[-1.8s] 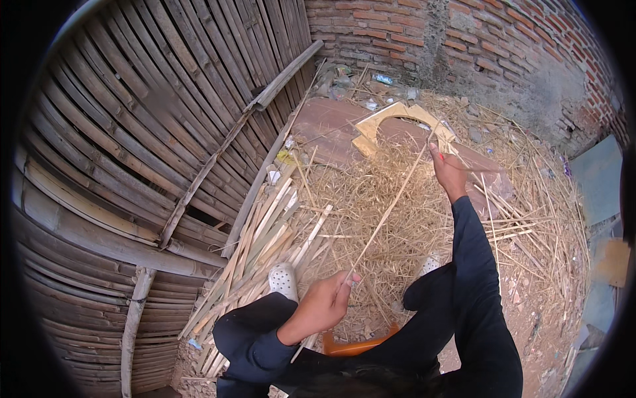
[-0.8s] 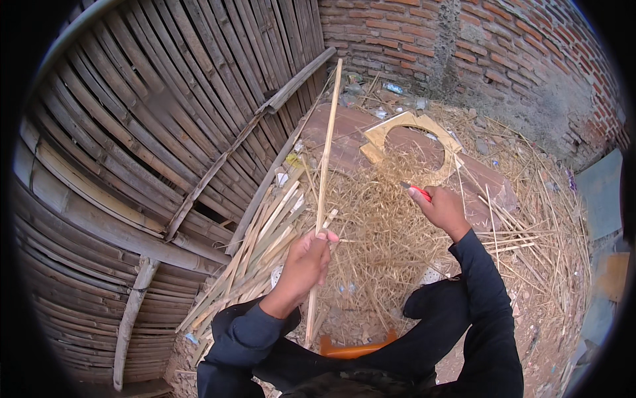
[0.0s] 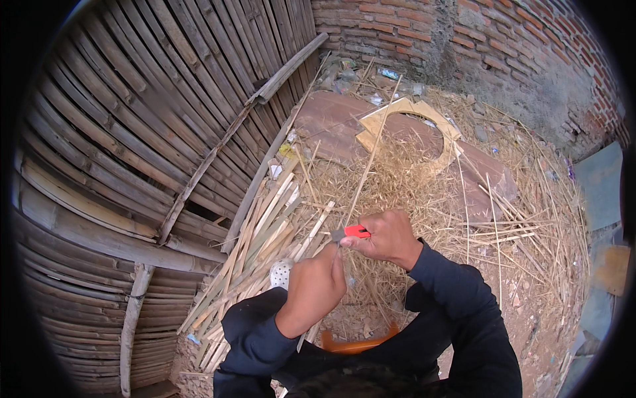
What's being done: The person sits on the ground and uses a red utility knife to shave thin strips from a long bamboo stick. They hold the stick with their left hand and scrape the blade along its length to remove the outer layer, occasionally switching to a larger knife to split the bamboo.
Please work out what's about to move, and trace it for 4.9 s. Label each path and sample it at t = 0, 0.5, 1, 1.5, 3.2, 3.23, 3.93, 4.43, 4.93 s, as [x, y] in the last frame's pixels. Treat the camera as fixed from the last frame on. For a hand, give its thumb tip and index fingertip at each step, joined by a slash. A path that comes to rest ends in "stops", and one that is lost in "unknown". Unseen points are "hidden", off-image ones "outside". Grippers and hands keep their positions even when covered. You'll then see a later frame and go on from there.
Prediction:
long bamboo stick: [356, 199] [348, 214] [337, 206] [371, 209] [358, 203] [358, 201] [385, 243] [290, 217] [353, 202]
red utility knife: [355, 233] [366, 200] [367, 213] [397, 175] [375, 199] [374, 198] [457, 146] [438, 164] [367, 214]
left hand: [337, 258]/[337, 254] [331, 275]/[331, 260] [324, 265]/[336, 260] [328, 302]/[328, 283] [342, 249]/[343, 264] [341, 248]/[341, 264] [336, 304]/[332, 322] [287, 286]/[294, 299] [344, 262]/[349, 278]
right hand: [342, 240]/[369, 232] [354, 207]/[377, 206] [354, 216]/[380, 220] [384, 178]/[406, 186] [358, 209]/[383, 207] [358, 209]/[383, 208] [446, 138]/[455, 156] [427, 163]/[442, 185] [349, 236]/[371, 226]

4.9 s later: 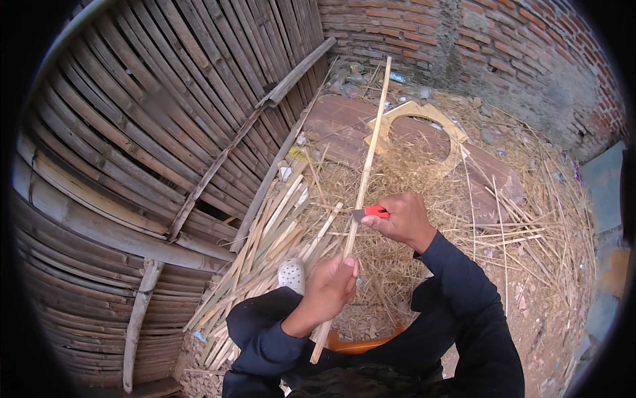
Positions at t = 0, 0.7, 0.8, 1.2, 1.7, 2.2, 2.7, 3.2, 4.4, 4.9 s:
long bamboo stick: [360, 200] [356, 206] [356, 207] [369, 204] [351, 182] [352, 190] [361, 196] [403, 217] [371, 224] [357, 216]
red utility knife: [374, 212] [372, 201] [377, 191] [388, 188] [392, 178] [372, 212] [371, 209] hidden [383, 217] [367, 206]
left hand: [351, 257]/[355, 272] [352, 260]/[354, 275] [354, 256]/[355, 271] [366, 253]/[365, 268] [340, 252]/[346, 268] [348, 258]/[354, 272] [353, 260]/[357, 275] [359, 289]/[357, 305] [369, 286]/[371, 303] [362, 273]/[366, 288]
right hand: [355, 233]/[377, 224] [359, 214]/[387, 199] [362, 206]/[389, 192] [373, 201]/[397, 191] [390, 178]/[403, 185] [360, 225]/[382, 216] [360, 223]/[385, 212] [433, 170]/[439, 179] [373, 230]/[397, 214] [359, 216]/[378, 210]

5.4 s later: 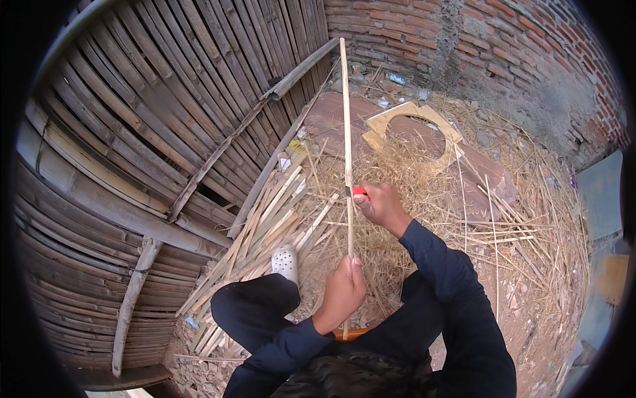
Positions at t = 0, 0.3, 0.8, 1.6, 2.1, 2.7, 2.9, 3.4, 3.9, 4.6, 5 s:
long bamboo stick: [349, 183] [350, 186] [359, 187] [340, 180] [344, 182] [347, 179] [347, 181] [338, 182] [342, 192] [332, 188] [336, 193]
red utility knife: [359, 191] [359, 194] [369, 176] [354, 217] [357, 194] [363, 184] [365, 190] [353, 206] [357, 181] [344, 216] [355, 190]
left hand: [357, 260]/[355, 270] [354, 260]/[352, 272] [349, 247]/[341, 254] [333, 233]/[333, 250] [341, 238]/[334, 251] [347, 232]/[344, 244] [341, 230]/[342, 246] [339, 234]/[335, 244] [343, 242]/[338, 251] [331, 234]/[338, 246] [333, 240]/[338, 253]
right hand: [350, 198]/[366, 198] [359, 190]/[367, 213] [371, 184]/[381, 194] [346, 222]/[363, 219] [343, 205]/[367, 195] [361, 169]/[369, 197] [366, 170]/[371, 205] [340, 219]/[364, 213] [346, 186]/[364, 185] [334, 224]/[352, 219] [343, 198]/[362, 196]

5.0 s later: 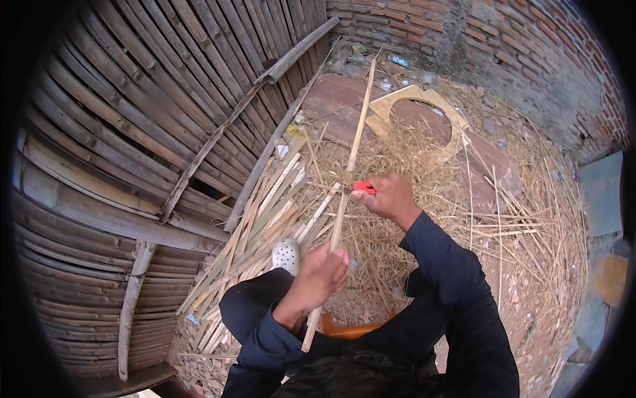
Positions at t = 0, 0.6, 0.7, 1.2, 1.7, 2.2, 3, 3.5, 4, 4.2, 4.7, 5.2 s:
long bamboo stick: [345, 194] [348, 191] [347, 193] [358, 193] [345, 197] [342, 191] [344, 188] [349, 188] [380, 186] [351, 173] [354, 171] [357, 176]
red utility knife: [364, 187] [355, 226] [355, 222] [379, 179] [364, 197] [355, 216] [349, 230] [365, 198] [406, 169] [376, 200] [357, 222] [372, 190]
left hand: [342, 248]/[348, 261] [330, 238]/[333, 256] [330, 237]/[332, 255] [338, 244]/[335, 265] [336, 246]/[342, 263] [355, 268]/[349, 265] [356, 268]/[341, 261] [345, 245]/[356, 253] [358, 252]/[369, 256] [344, 244]/[356, 247] [342, 252]/[352, 257] [344, 258]/[350, 264]
right hand: [351, 197]/[371, 193] [343, 235]/[360, 226] [343, 234]/[366, 224] [364, 189]/[385, 191] [350, 211]/[371, 206] [342, 229]/[365, 217] [338, 231]/[360, 220] [354, 203]/[364, 212] [384, 166]/[388, 183] [362, 209]/[378, 208] [346, 226]/[377, 216] [353, 206]/[376, 201]

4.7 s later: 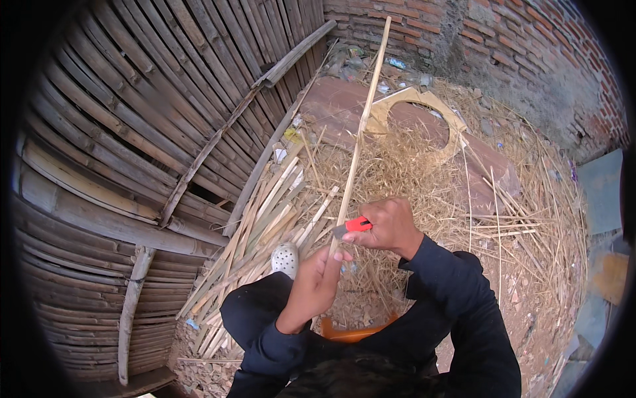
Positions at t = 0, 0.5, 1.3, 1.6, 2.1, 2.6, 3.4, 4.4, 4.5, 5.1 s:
long bamboo stick: [352, 175] [355, 180] [360, 179] [364, 179] [363, 176] [363, 173] [376, 190] [320, 195] [316, 203] [346, 233]
red utility knife: [356, 226] [370, 194] [371, 199] [386, 174] [392, 177] [368, 212] [398, 160] hidden hidden hidden
left hand: [341, 256]/[351, 260] [343, 261]/[349, 268] [346, 267]/[351, 273] [349, 267]/[354, 273] [342, 266]/[349, 272] [345, 264]/[349, 269] [357, 269]/[358, 273] [250, 251]/[298, 256] [240, 260]/[295, 258] [299, 202]/[327, 234]
right hand: [345, 230]/[375, 220] [351, 210]/[373, 204] [357, 208]/[381, 202] [373, 180]/[397, 181] [376, 178]/[396, 189] [350, 230]/[378, 218] [384, 160]/[404, 167] [410, 316]/[410, 322] [408, 317]/[408, 323] [387, 313]/[388, 320]

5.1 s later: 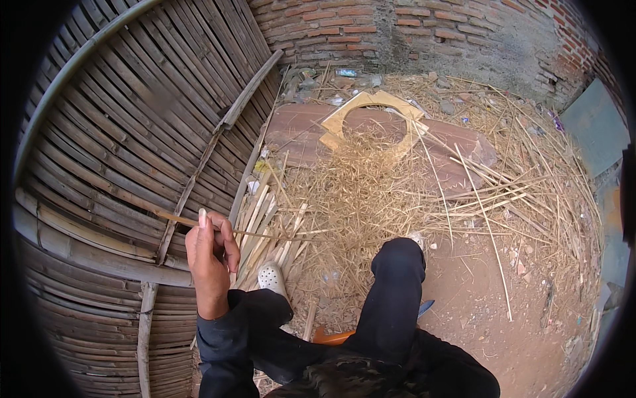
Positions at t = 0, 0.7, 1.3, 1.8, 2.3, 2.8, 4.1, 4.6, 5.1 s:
long bamboo stick: [238, 232] [245, 221] [212, 218] [224, 237] hidden hidden hidden [258, 246] [255, 238]
large black knife: [424, 307] [431, 311] [490, 254] [314, 266] [271, 239] [299, 250] [294, 249] [334, 300] [303, 231]
left hand: [194, 214]/[227, 235] [212, 191]/[240, 209] [180, 180]/[205, 180] [191, 195]/[211, 208] [196, 193]/[219, 211] [200, 183]/[221, 199] [222, 174]/[244, 194] [208, 182]/[232, 201] [201, 183]/[225, 203]
right hand: [386, 314]/[390, 321] [407, 315]/[410, 322] [486, 264]/[480, 264] [326, 292]/[328, 284] [285, 280]/[289, 280] [313, 281]/[319, 286] [312, 260]/[312, 265] [328, 299]/[330, 298] [300, 273]/[299, 271]

